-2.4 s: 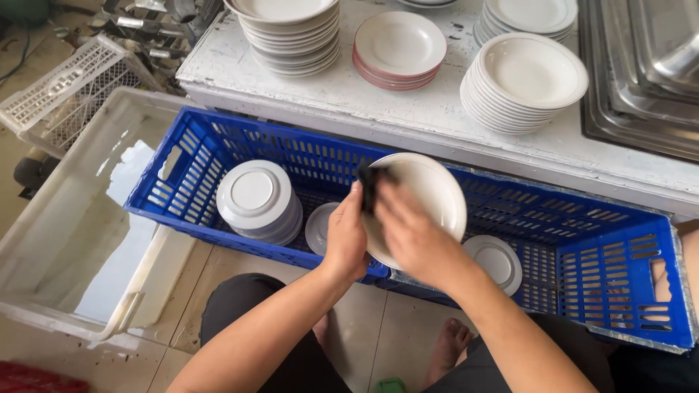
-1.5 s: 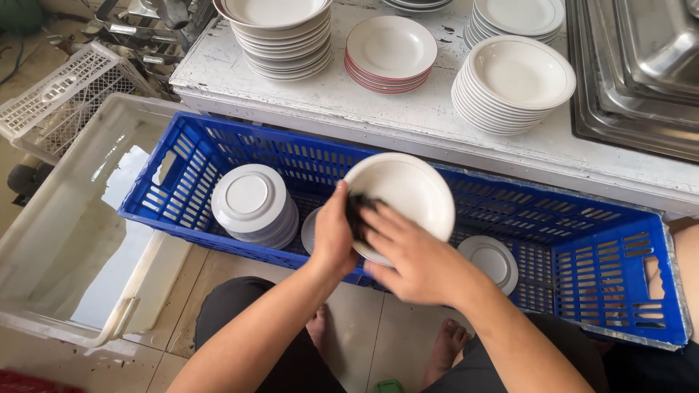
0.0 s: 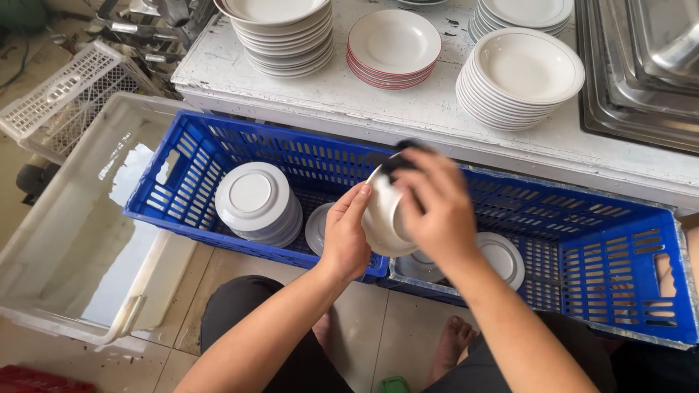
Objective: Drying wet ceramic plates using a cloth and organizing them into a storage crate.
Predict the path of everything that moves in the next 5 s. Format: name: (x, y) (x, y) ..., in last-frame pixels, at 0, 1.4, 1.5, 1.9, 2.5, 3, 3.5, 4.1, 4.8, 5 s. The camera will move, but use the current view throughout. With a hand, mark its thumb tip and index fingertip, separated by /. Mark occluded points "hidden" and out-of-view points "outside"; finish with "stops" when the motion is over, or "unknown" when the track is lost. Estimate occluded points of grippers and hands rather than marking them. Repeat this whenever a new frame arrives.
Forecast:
white ceramic bowl: (393, 207) (399, 195) (386, 191) (407, 209) (372, 178) (381, 192) (396, 203) (396, 214) (368, 198) (377, 218)
black cloth: (402, 159) (375, 180) (370, 208) (370, 184) (368, 218) (349, 220) (356, 195) (357, 191) (387, 185) (381, 169)
left hand: (368, 186)/(380, 181) (347, 176)/(359, 178) (337, 169)/(351, 170) (363, 183)/(376, 179) (321, 161)/(339, 165) (334, 170)/(350, 174) (349, 176)/(361, 178) (353, 184)/(366, 186) (326, 168)/(339, 177) (341, 179)/(350, 186)
right hand: (401, 180)/(397, 173) (377, 205)/(366, 189) (370, 225)/(359, 213) (379, 193)/(371, 181) (377, 231)/(375, 226) (352, 235)/(351, 233) (361, 212)/(358, 202) (362, 205)/(354, 193) (391, 201)/(389, 190) (383, 180)/(378, 166)

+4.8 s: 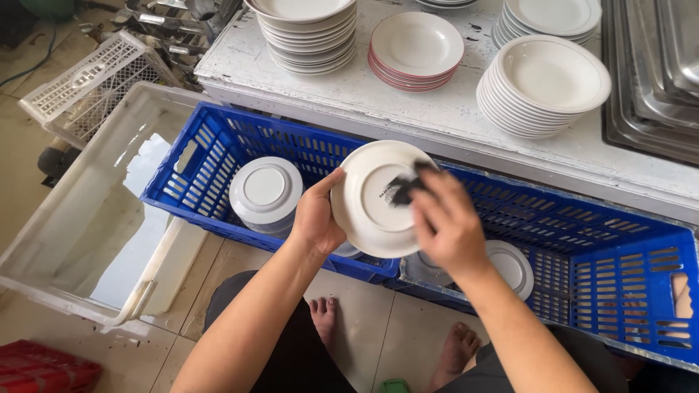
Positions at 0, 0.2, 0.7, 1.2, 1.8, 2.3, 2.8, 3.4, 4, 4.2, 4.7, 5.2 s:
white ceramic bowl: (387, 199) (394, 220) (351, 187) (343, 181) (348, 218) (343, 232) (339, 232) (338, 229) (334, 222) (333, 219) (333, 231) (333, 231)
black cloth: (407, 187) (403, 170) (407, 163) (388, 170) (362, 188) hidden hidden hidden hidden hidden (333, 192) (415, 178)
left hand: (347, 167)/(358, 176) (361, 179)/(369, 186) (304, 154)/(314, 161) (302, 159)/(310, 159) (325, 218)/(321, 213) (334, 238)/(329, 239) (325, 234)/(320, 237) (324, 229)/(321, 232) (299, 228)/(302, 227) (305, 223)/(308, 221) (342, 203)/(348, 194) (390, 188)/(384, 164)
right hand: (410, 203)/(409, 193) (404, 182)/(400, 168) (409, 179)/(405, 164) (381, 159)/(377, 162) (361, 182)/(364, 185) (350, 199)/(355, 197) (350, 202)/(351, 203) (349, 202)/(352, 202) (347, 194)/(350, 193) (346, 192)/(346, 192) (337, 191)/(341, 190) (407, 181)/(413, 171)

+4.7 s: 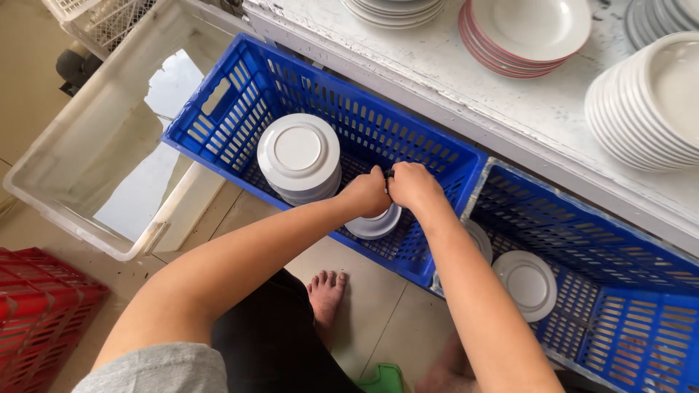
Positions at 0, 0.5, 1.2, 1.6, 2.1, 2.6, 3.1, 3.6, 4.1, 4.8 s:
white ceramic bowl: (679, 87) (679, 87) (680, 89) (672, 88) (658, 87) (696, 84) (673, 78) (451, 152) (436, 182) (453, 205)
black cloth: (389, 178) (515, 203) outside outside outside outside outside (585, 252) (429, 233) (446, 204)
left hand: (394, 191)/(402, 181) (474, 203)/(468, 168) (673, 134)/(612, 116) (692, 123)/(643, 98) (682, 120)/(634, 81) outside/(670, 83) outside/(663, 109) (432, 168)/(438, 149) (404, 196)/(413, 177) (410, 210)/(435, 202)
right hand: (395, 179)/(397, 176) (508, 207)/(510, 190) outside outside outside outside outside (591, 211)/(579, 193) (457, 268)/(431, 222) (465, 251)/(443, 214)

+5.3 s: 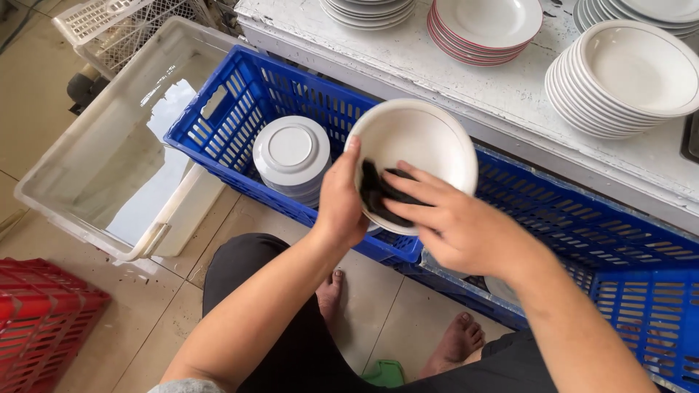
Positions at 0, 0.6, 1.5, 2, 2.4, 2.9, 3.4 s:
white ceramic bowl: (412, 166) (419, 177) (441, 186) (426, 172) (433, 172) (422, 167) (430, 173)
black cloth: (384, 194) (441, 143) (418, 141) (391, 194) (391, 189) (411, 195) (443, 147)
left hand: (359, 141)/(384, 145) (369, 148)/(396, 143) (381, 146)/(411, 149) (369, 140)/(400, 144) (374, 138)/(403, 146) (364, 135)/(392, 139) (377, 133)/(407, 138)
right hand: (417, 217)/(386, 196) (441, 181)/(431, 156) (430, 192)/(415, 157) (419, 227)/(389, 199) (415, 222)/(392, 193) (436, 217)/(412, 195) (457, 182)/(437, 158)

